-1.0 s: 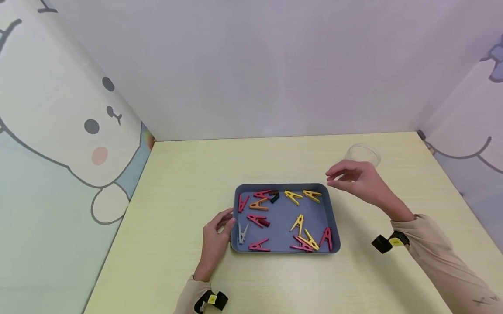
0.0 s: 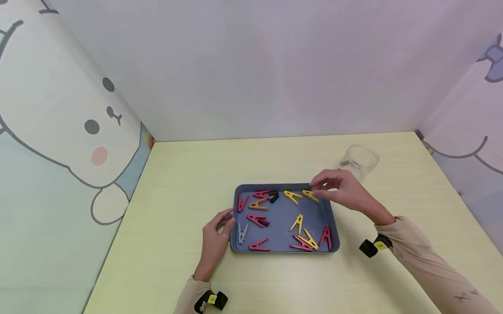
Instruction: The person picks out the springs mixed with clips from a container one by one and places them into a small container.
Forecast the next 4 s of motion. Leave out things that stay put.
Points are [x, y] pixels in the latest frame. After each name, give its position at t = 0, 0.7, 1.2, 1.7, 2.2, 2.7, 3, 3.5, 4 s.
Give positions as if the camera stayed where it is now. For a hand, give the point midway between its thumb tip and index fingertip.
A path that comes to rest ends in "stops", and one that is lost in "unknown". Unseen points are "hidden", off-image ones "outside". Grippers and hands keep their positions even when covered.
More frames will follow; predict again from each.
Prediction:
right hand: [315, 193] [308, 199] [303, 202] [297, 205] [291, 209] [281, 214] [276, 218] [271, 221] [267, 227]

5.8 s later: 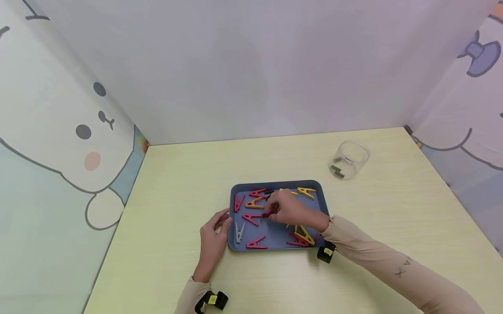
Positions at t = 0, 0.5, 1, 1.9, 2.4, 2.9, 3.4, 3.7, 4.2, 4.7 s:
red spring: [266, 215] [271, 212] [274, 210] [282, 205] [288, 202] [293, 197] [298, 193] [302, 190] [309, 186] [314, 182]
right hand: [268, 218] [274, 216] [278, 214] [287, 208] [293, 205] [298, 201] [303, 197] [308, 194] [316, 190] [321, 186]

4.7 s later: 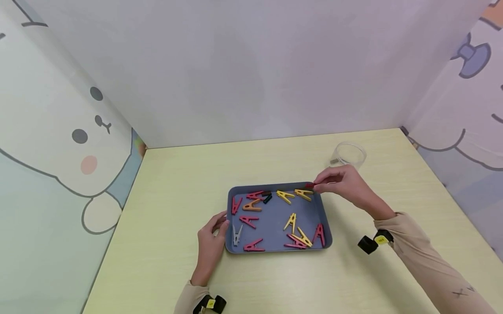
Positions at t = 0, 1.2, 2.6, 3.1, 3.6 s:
red spring: [310, 184] [325, 175] [339, 160] [346, 157] [350, 154]
right hand: [318, 187] [334, 176] [350, 162] [356, 158] [361, 156]

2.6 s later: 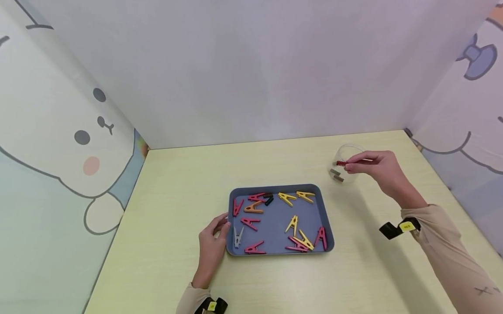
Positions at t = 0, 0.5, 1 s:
red spring: [342, 163] [349, 159] [353, 157]
right hand: [352, 165] [359, 161] [363, 159]

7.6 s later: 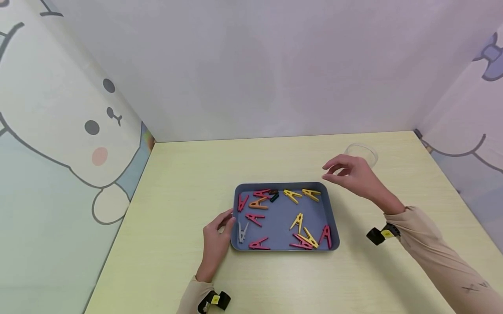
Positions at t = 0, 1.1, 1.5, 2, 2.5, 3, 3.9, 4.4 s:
right hand: [326, 175] [312, 181] [307, 182] [301, 186] [294, 192] [287, 195] [280, 198] [275, 200]

